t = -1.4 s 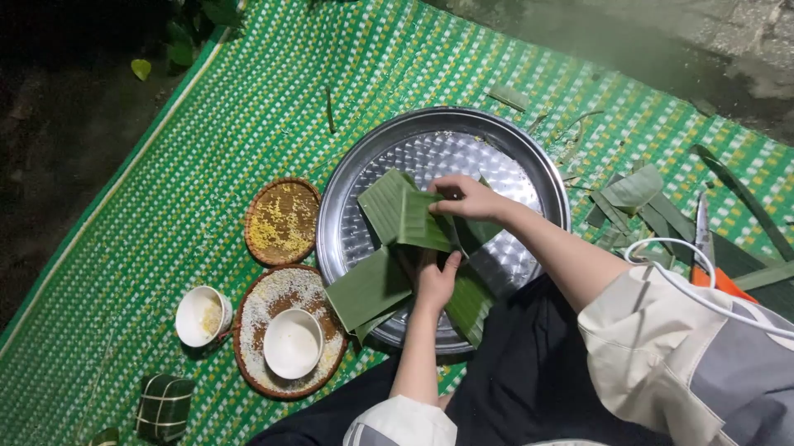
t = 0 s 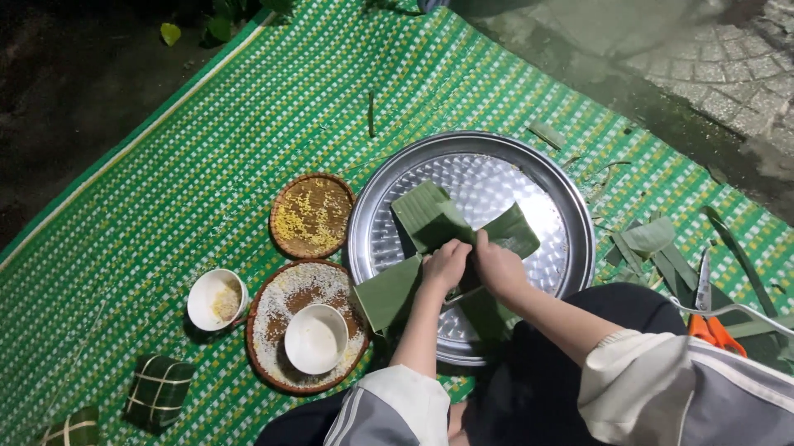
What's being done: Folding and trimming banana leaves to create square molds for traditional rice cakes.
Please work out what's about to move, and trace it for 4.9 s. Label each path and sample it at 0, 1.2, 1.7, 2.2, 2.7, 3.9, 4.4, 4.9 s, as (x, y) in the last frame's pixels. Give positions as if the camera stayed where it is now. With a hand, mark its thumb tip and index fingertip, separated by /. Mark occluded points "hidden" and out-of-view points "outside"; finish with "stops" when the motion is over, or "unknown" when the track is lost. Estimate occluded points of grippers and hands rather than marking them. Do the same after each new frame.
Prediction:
orange-handled scissors: (706, 316) (706, 316) (706, 316) (706, 316) (710, 316) outside (516, 240) (522, 273)
banana leaf parcel in square mold: (444, 270) (453, 261) (456, 255) (454, 256) (451, 262) (443, 258) (441, 253) (435, 250)
left hand: (470, 245)/(464, 246) (469, 258)/(453, 250) (464, 262)/(454, 245) (475, 265)/(457, 241) (494, 270)/(453, 242) (475, 271)/(452, 239) (473, 265)/(453, 235) (469, 263)/(449, 234)
right hand: (478, 257)/(485, 242) (464, 290)/(454, 272) (478, 259)/(494, 261) (517, 288)/(510, 272) (709, 345)/(725, 345) (789, 254)/outside (506, 275)/(535, 239) (518, 311)/(562, 278)

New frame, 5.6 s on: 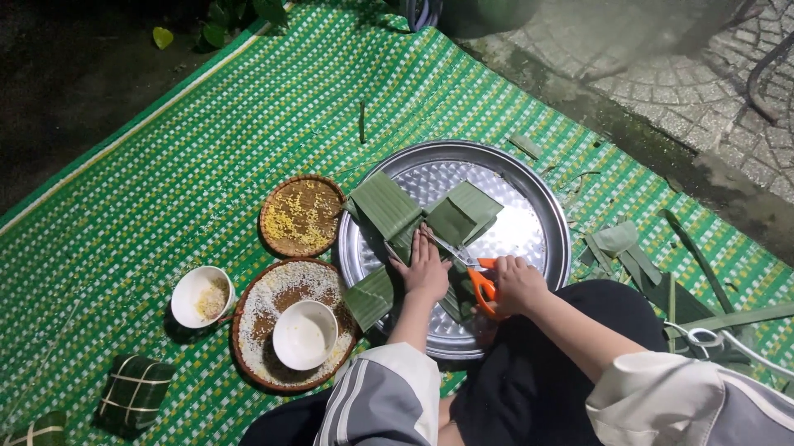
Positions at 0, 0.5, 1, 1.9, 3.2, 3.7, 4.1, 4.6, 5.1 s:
orange-handled scissors: (476, 269) (474, 269) (478, 267) (471, 255) (648, 284) stops
left hand: (449, 261)/(430, 241) (450, 262)/(430, 239) (451, 262)/(430, 234) (450, 260)/(430, 232) (445, 261)/(429, 230) stops
right hand: (477, 309)/(503, 270) (488, 303)/(502, 273) (498, 289)/(507, 271) (488, 276)/(498, 257) (614, 232)/(619, 233) (447, 227)/(451, 207) (459, 221)/(459, 214) (473, 221)/(465, 200) (484, 221)/(473, 207)

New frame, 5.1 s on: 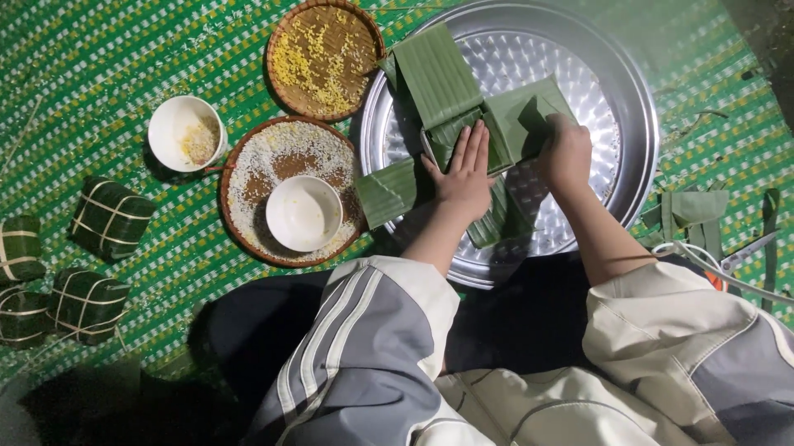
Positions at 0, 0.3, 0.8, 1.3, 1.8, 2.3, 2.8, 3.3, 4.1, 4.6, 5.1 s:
banana leaf parcel in square mold: (466, 147) (469, 149) (469, 146) (460, 145) (466, 162) (478, 183) (470, 175) (475, 169) (471, 176) (469, 179) (476, 181)
short banana leaf offcut: (538, 120) (631, 127) (703, 237) stops
left hand: (494, 175)/(485, 133) (493, 176)/(485, 132) (489, 174)/(489, 133) (487, 156)/(479, 137) (482, 169)/(476, 137) (487, 196)/(483, 161) (528, 196)/(503, 194) (508, 185)/(500, 175) (508, 163)/(510, 170) (507, 153)/(485, 157) (486, 159)/(452, 130)
right hand: (556, 143)/(549, 122) (637, 139)/(639, 118) (582, 190)/(581, 154) (505, 154)/(509, 136) (527, 195)/(519, 134) (576, 196)/(556, 169) (533, 153)/(555, 128) (533, 137)/(583, 130) (507, 174)/(519, 179) (503, 199)/(506, 187) (503, 201)/(505, 176)

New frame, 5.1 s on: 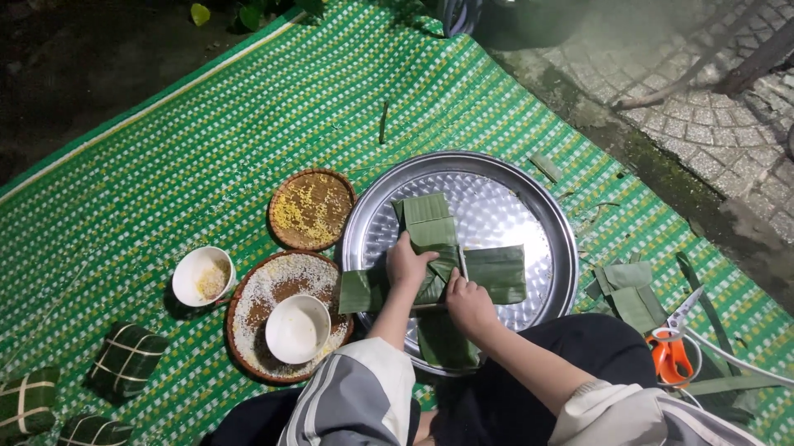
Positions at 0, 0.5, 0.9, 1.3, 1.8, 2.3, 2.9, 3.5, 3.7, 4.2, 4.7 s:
left hand: (437, 256)/(408, 238) (421, 251)/(405, 246) (446, 246)/(436, 235) (409, 261)/(413, 255) (430, 278)/(430, 269) (430, 280)/(431, 277) (438, 295)/(436, 270) (470, 310)/(444, 284) (467, 308)/(444, 276) (466, 325)/(447, 292) (455, 319)/(451, 297)
right hand: (459, 290)/(456, 269) (436, 304)/(423, 276) (435, 311)/(418, 284) (435, 303)/(417, 290) (455, 242)/(458, 234) (440, 249)/(453, 245) (438, 251)/(441, 243) (437, 256)/(433, 233) (442, 263)/(429, 235) (447, 264)/(432, 238) (448, 271)/(436, 241)

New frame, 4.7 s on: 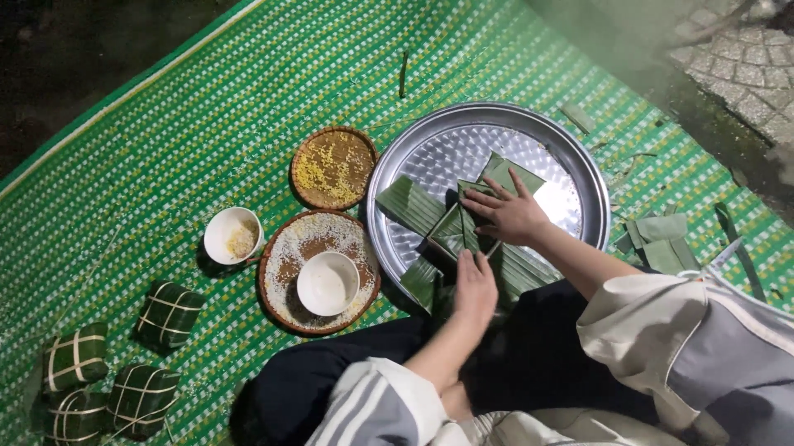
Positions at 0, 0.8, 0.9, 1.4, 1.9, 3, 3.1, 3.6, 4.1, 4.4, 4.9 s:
orange-handled scissors: (716, 264) (734, 274) (727, 277) (732, 278) (747, 247) (526, 218) (526, 219) (528, 215) (520, 209) (514, 205) (508, 202)
banana leaf parcel in square mold: (464, 233) (477, 234) (478, 231) (478, 229) (472, 228) (467, 218) stops
left hand: (484, 277)/(479, 256) (513, 251)/(493, 231) (511, 250)/(493, 223) (487, 249)/(489, 216) (510, 238)/(480, 206) (507, 222)/(475, 198) stops
right hand: (477, 230)/(464, 199) (724, 281)/(752, 267) (719, 295)/(741, 289) (693, 304)/(720, 326) (704, 260)/(721, 245) (520, 251)/(544, 224) (520, 251)/(544, 226) (535, 241)/(550, 229) (528, 236)/(542, 220) (515, 231)/(535, 217) (506, 226)/(528, 213)

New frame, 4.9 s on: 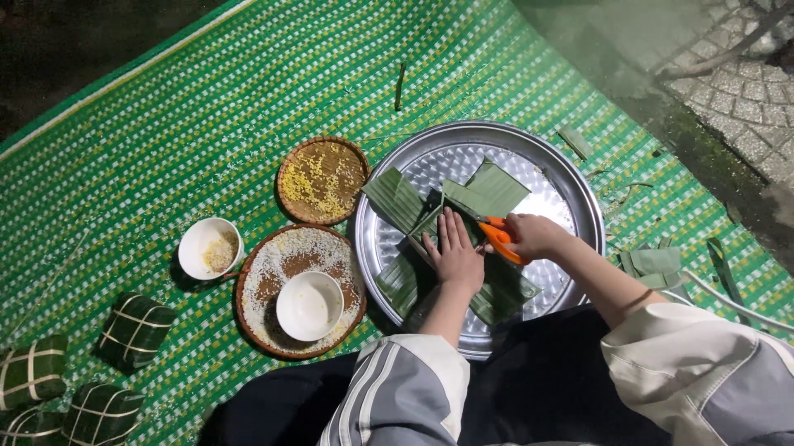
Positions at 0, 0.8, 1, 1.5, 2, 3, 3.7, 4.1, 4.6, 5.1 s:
orange-handled scissors: (491, 227) (487, 223) (486, 220) (517, 212) (676, 300) hidden (644, 283) stops
banana leaf parcel in square mold: (447, 235) (445, 237) (445, 238) (446, 233) (454, 242) (455, 240) (459, 237) (465, 229) (481, 218) (468, 223)
long banana leaf offcut: (468, 197) (468, 197) (468, 197) (468, 197) (468, 197) (533, 167) (683, 277) stops
left hand: (486, 243)/(456, 216) (483, 244)/(455, 218) (486, 240)/(454, 217) (484, 242)/(455, 214) (462, 242)/(458, 221) (462, 275)/(466, 229) (474, 246)/(465, 225) (480, 242)/(473, 228) (501, 228)/(489, 226) (490, 227)/(484, 226)
right hand: (489, 250)/(512, 236) (493, 246)/(510, 230) (493, 242)/(507, 225) (532, 226)/(537, 217) (678, 327)/(706, 333) (544, 182)/(545, 182) (527, 257)/(502, 211) (531, 215)/(527, 210) (507, 196)/(522, 151) (486, 213)/(493, 194)

